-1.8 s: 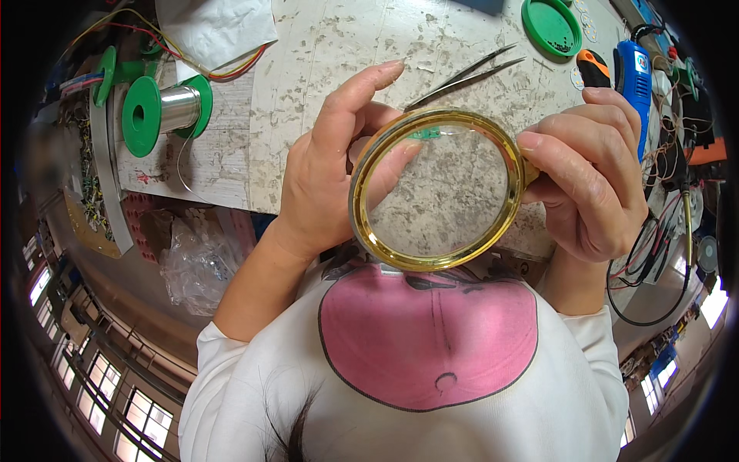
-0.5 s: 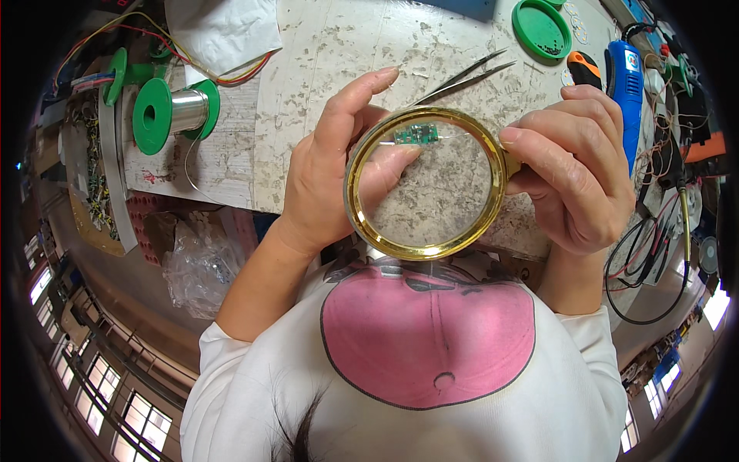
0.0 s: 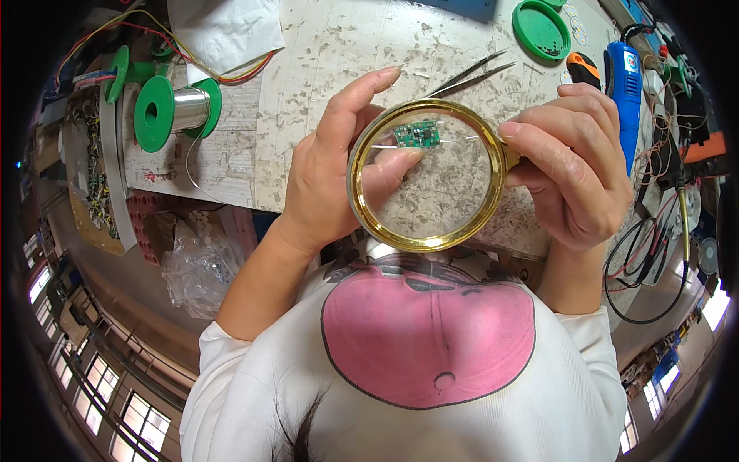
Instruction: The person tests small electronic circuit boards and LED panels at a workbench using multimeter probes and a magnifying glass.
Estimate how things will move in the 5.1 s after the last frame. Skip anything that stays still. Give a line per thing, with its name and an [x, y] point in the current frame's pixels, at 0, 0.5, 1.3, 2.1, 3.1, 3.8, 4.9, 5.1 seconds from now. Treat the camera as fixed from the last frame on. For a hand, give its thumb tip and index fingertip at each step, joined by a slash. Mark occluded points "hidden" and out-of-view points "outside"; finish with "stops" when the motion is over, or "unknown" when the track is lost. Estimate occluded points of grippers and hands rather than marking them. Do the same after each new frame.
gold-rimmed magnifying glass: [426, 176] [372, 42] [318, 34] stops
small green circuit board with LED panel: [417, 135] [410, 150] [438, 160] [445, 164] stops
pair of red and black test probes: hidden hidden hidden [566, 187] [550, 169] [535, 168] [542, 174] [556, 172]
left hand: [408, 161]/[376, 78] [400, 162]/[408, 118] [413, 173]/[438, 175] [425, 165]/[452, 110] [426, 167]/[456, 102] [371, 154]/[408, 80] [433, 171]/[439, 135] [431, 167]/[431, 152]
right hand: [500, 181]/[511, 121] [455, 73]/[446, 48] unknown

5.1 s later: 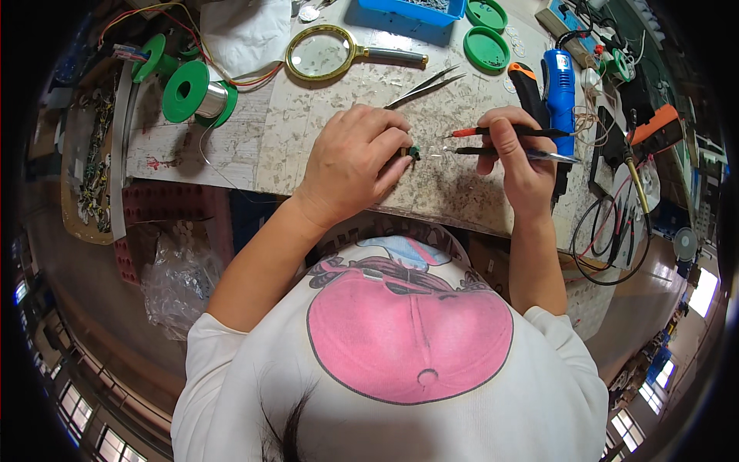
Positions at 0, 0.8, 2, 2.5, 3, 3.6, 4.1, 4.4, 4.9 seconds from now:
pair of red and black test probes: [500, 142] [493, 154] [453, 167] [452, 167] [452, 166] [450, 174] stops
left hand: [403, 158]/[403, 143] [386, 174]/[406, 162] [392, 170]/[395, 114] [391, 173]/[393, 114] [389, 173]/[393, 114] [376, 172]/[388, 115] stops
right hand: [493, 123]/[480, 126] [470, 139]/[469, 139] [438, 157]/[430, 153] [435, 157]/[428, 153] [435, 157]/[429, 154] [426, 167]/[430, 159] stops

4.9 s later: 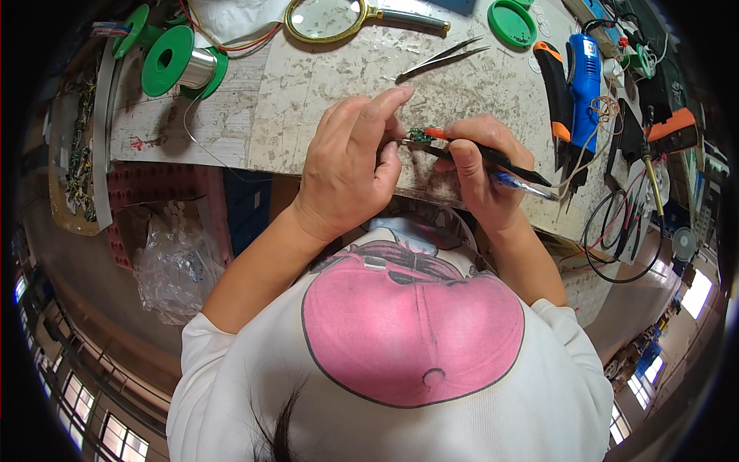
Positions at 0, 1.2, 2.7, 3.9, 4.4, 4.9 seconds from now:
pair of red and black test probes: [470, 152] [472, 142] [486, 141] [485, 138] [486, 141] [483, 147]
right hand: [442, 141]/[446, 134] [447, 125]/[445, 124] [464, 120]/[458, 119] [463, 115]/[456, 117] [463, 120]/[457, 119] [463, 126]/[460, 128]

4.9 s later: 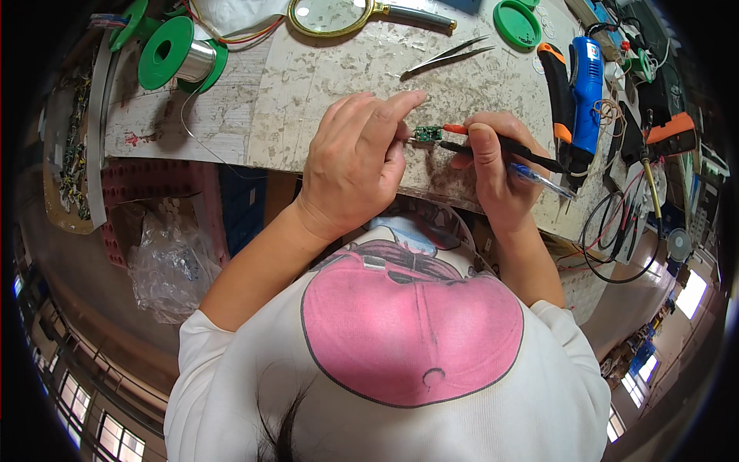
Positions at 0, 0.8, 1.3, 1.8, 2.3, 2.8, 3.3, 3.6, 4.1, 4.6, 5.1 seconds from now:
pair of red and black test probes: [487, 147] [487, 149] [490, 147] [490, 146] [494, 143] [494, 142] [494, 143] [494, 143] [490, 152] [517, 150] [521, 150]
right hand: [468, 126]/[465, 127] [467, 133]/[468, 126] [469, 130]/[470, 124] [470, 127]/[470, 125] [474, 122]/[468, 122] [472, 123]/[468, 122] [473, 122]/[467, 122] [472, 122]/[467, 121] [472, 135]/[471, 128] [523, 145]/[503, 126] [525, 146]/[506, 126]

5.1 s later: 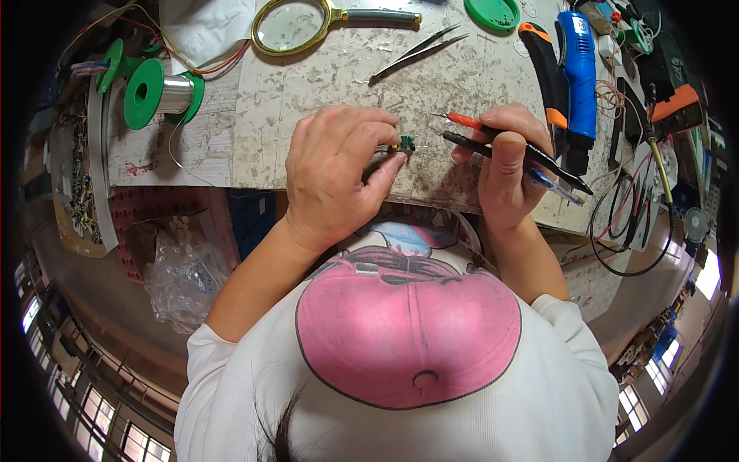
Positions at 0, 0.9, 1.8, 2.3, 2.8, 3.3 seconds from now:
small green circuit board with LED panel: [405, 144] [389, 143] [392, 130] [398, 135] [397, 133] [394, 140]
left hand: [392, 156]/[392, 145] [382, 155]/[377, 142] [381, 149]/[372, 115] [384, 145]/[387, 128] [380, 145]/[378, 126] [380, 157]/[379, 136]

